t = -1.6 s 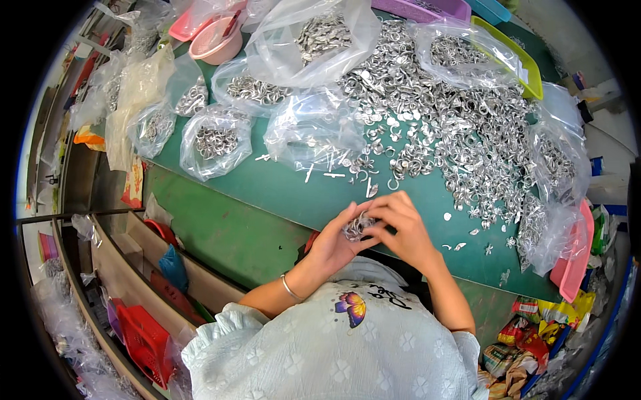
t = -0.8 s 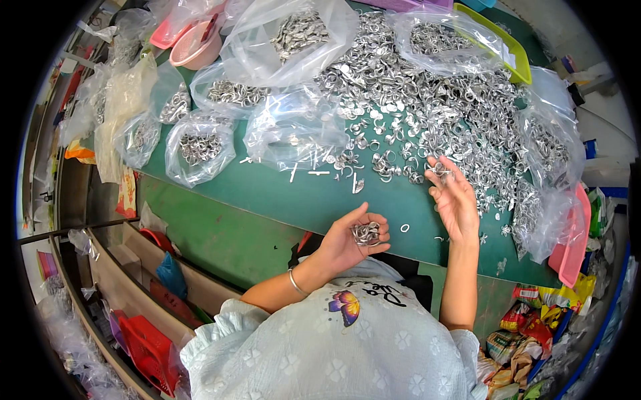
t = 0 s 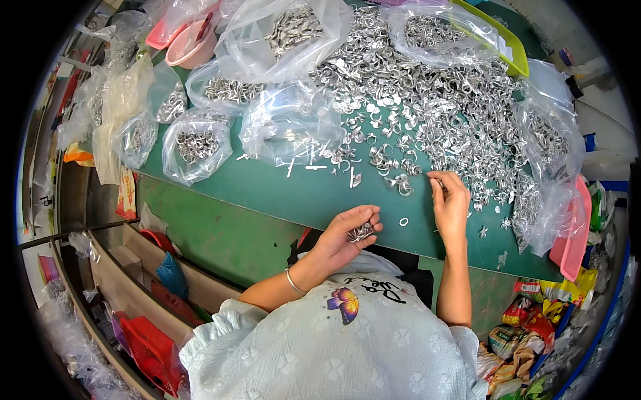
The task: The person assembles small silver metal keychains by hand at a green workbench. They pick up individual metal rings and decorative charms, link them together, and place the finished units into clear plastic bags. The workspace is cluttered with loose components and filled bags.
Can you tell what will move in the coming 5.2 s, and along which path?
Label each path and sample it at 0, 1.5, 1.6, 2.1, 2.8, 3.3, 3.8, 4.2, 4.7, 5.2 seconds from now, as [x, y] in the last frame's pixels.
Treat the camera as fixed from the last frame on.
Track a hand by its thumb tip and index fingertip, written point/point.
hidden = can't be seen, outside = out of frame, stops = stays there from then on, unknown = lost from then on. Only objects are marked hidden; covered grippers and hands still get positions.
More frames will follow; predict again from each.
bunch of silver rings: [361, 233] [370, 228] [370, 229] [380, 218] [377, 221] [374, 214] [376, 216] [379, 219] [381, 217] [385, 218]
tangled silver ring cluster: hidden [436, 173] [430, 177] [418, 194] [411, 206] [412, 209] [410, 211] [409, 213] stops
left hand: [367, 216]/[378, 207] [378, 207]/[390, 207] [379, 209]/[392, 205] [399, 212]/[400, 189] [388, 198]/[405, 199] [395, 215]/[395, 209] [393, 218]/[394, 209] [397, 221]/[399, 200] [394, 220]/[389, 209] [397, 225]/[395, 214]
right hand: [436, 181]/[431, 175] [435, 175]/[435, 166] [437, 174]/[436, 165] [429, 190]/[421, 181] [418, 212]/[420, 194] [427, 209]/[416, 197] [412, 219]/[416, 200] [414, 219]/[417, 203] [411, 217]/[410, 203] [413, 218]/[410, 209]

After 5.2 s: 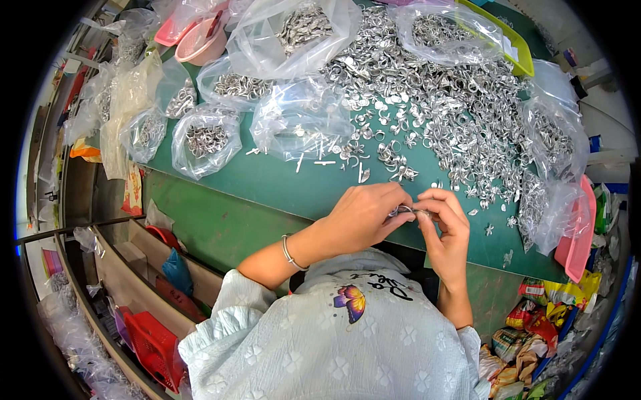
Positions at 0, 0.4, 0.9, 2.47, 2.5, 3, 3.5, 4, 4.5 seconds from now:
bunch of silver rings: [394, 212] [375, 189] [385, 219] [376, 227] [375, 228] [393, 201] [387, 191] [390, 192] [384, 200]
tangled silver ring cluster: [414, 211] [436, 211] [421, 206] hidden hidden hidden hidden hidden hidden
cluster of silver rings and charms: hidden hidden hidden [434, 181] [432, 185] [430, 191] [423, 190] [426, 188] [415, 202]
left hand: [405, 220]/[404, 209] [396, 198]/[404, 196] [398, 195]/[411, 202] [385, 207]/[393, 208] [386, 207]/[394, 206] [414, 207]/[413, 188] [408, 195]/[408, 183] [406, 197]/[407, 191] [402, 205]/[408, 199]
right hand: [421, 213]/[419, 204] [439, 210]/[433, 198] [414, 216]/[423, 192] [447, 173]/[436, 172] [448, 174]/[436, 173] [443, 179]/[432, 178] [433, 190]/[432, 188] [444, 189]/[439, 188] [426, 198]/[418, 192]

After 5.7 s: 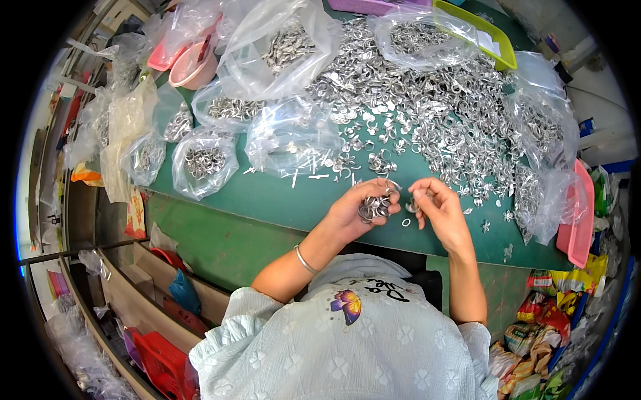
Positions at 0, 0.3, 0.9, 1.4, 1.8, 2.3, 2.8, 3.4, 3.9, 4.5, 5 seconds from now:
bunch of silver rings: [374, 208] [370, 213] [282, 180] [201, 111] [343, 217] [363, 231] [363, 228] [372, 231] [373, 238] [371, 235] [364, 236]
cluster of silver rings and charms: [413, 206] [424, 179] hidden hidden hidden hidden hidden hidden hidden hidden hidden
silver charm ring: hidden hidden hidden hidden [402, 161] [422, 158] [420, 171] hidden hidden hidden hidden
left hand: [382, 188]/[389, 189] [377, 198]/[383, 198] [306, 163]/[308, 161] [210, 98]/[210, 97] [339, 191]/[356, 191] [365, 209]/[379, 209] [364, 209]/[378, 206] [371, 206]/[385, 208] [376, 217]/[386, 217] [371, 214]/[383, 212] [368, 218]/[378, 211]
right hand: [416, 190]/[412, 189] [421, 183]/[423, 171] [390, 205]/[387, 186] [398, 191]/[400, 174] [397, 165]/[398, 154] [429, 153]/[420, 148] [429, 163]/[414, 164] [415, 179]/[415, 164] [409, 166]/[403, 159] [397, 173]/[399, 167] [382, 183]/[382, 179]

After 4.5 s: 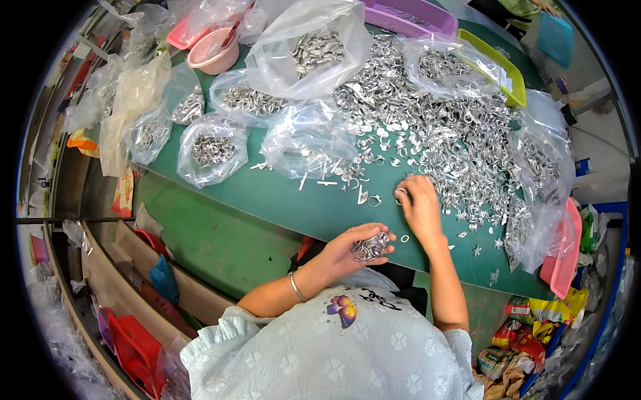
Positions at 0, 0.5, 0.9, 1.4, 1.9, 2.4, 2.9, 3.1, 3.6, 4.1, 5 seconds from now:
bunch of silver rings: [370, 247] [362, 247] [377, 219] [373, 217] [364, 207] hidden hidden hidden hidden [385, 220] [380, 230]
open silver ring: [375, 201] [384, 200] [397, 200] [396, 200] hidden hidden hidden hidden hidden hidden hidden
left hand: [373, 226]/[384, 226] [369, 230]/[379, 224] [374, 196]/[389, 197] [372, 196]/[381, 192] [362, 188]/[374, 185] [378, 162]/[385, 162] [406, 168]/[409, 169] [405, 167]/[409, 169] [378, 185]/[387, 185] [383, 198]/[390, 198] [377, 203]/[388, 205]
right hand: [402, 190]/[404, 185] [387, 198]/[387, 194] [397, 168]/[406, 157] [420, 162]/[416, 159] [406, 169]/[413, 159] [379, 176]/[386, 173] [407, 187]/[415, 180] [406, 186]/[415, 179] [396, 211]/[408, 190] [439, 201]/[463, 189] [464, 207]/[465, 200]

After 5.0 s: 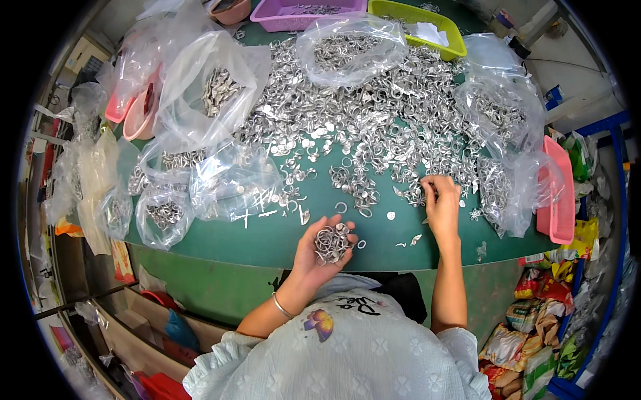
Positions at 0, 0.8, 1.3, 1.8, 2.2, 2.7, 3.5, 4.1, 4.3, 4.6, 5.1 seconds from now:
bunch of silver rings: [333, 243] [336, 248] [336, 249] [336, 250] [337, 253] [356, 249] [364, 216] [365, 218] [366, 222] [336, 189] [346, 231]
linked silver rings with charm: hidden hidden hidden [428, 179] [427, 177] [409, 190] [385, 203] [389, 199] [394, 203] [427, 173] hidden
left hand: [321, 217]/[334, 216] [327, 222]/[341, 221] [327, 223]/[342, 222] [328, 223]/[340, 222] [329, 226]/[346, 219] [361, 223]/[376, 217] [385, 210]/[386, 210] [376, 196]/[380, 195] [378, 199]/[382, 198] [357, 187]/[357, 176] [340, 206]/[357, 202]
right hand: [424, 189]/[423, 180] [425, 191]/[422, 180] [430, 185]/[432, 179] [431, 176]/[427, 168] [434, 173]/[435, 171] [409, 187]/[408, 176] [386, 200]/[383, 195] [397, 191]/[393, 184] [402, 191]/[399, 186] [437, 166]/[431, 153] [413, 179]/[422, 183]

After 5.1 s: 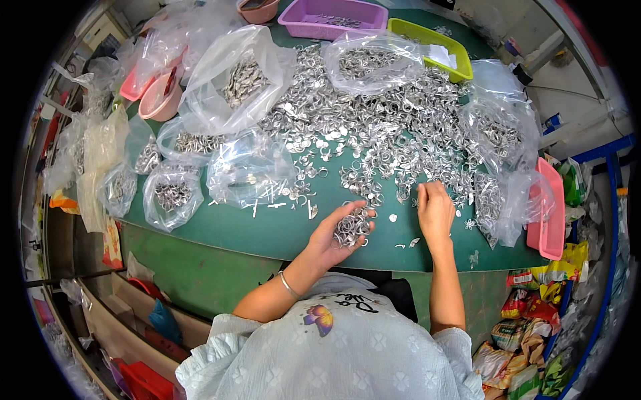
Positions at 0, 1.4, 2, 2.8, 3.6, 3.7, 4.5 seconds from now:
bunch of silver rings: [353, 227] [317, 241] [171, 194] stops
silver ring with charm: hidden hidden hidden [401, 217] [394, 216] [393, 216] [386, 199]
left hand: [349, 204]/[363, 202] [311, 214]/[328, 211] [158, 201]/[161, 192] [187, 193]/[169, 183] [336, 207]/[346, 193] [333, 205]/[342, 192] [335, 218]/[340, 196]
right hand: [416, 187]/[423, 191] [401, 210]/[396, 212] [382, 213]/[378, 218] [402, 215]/[397, 202] [395, 212]/[394, 206] [394, 213]/[393, 208] [387, 207]/[390, 203]

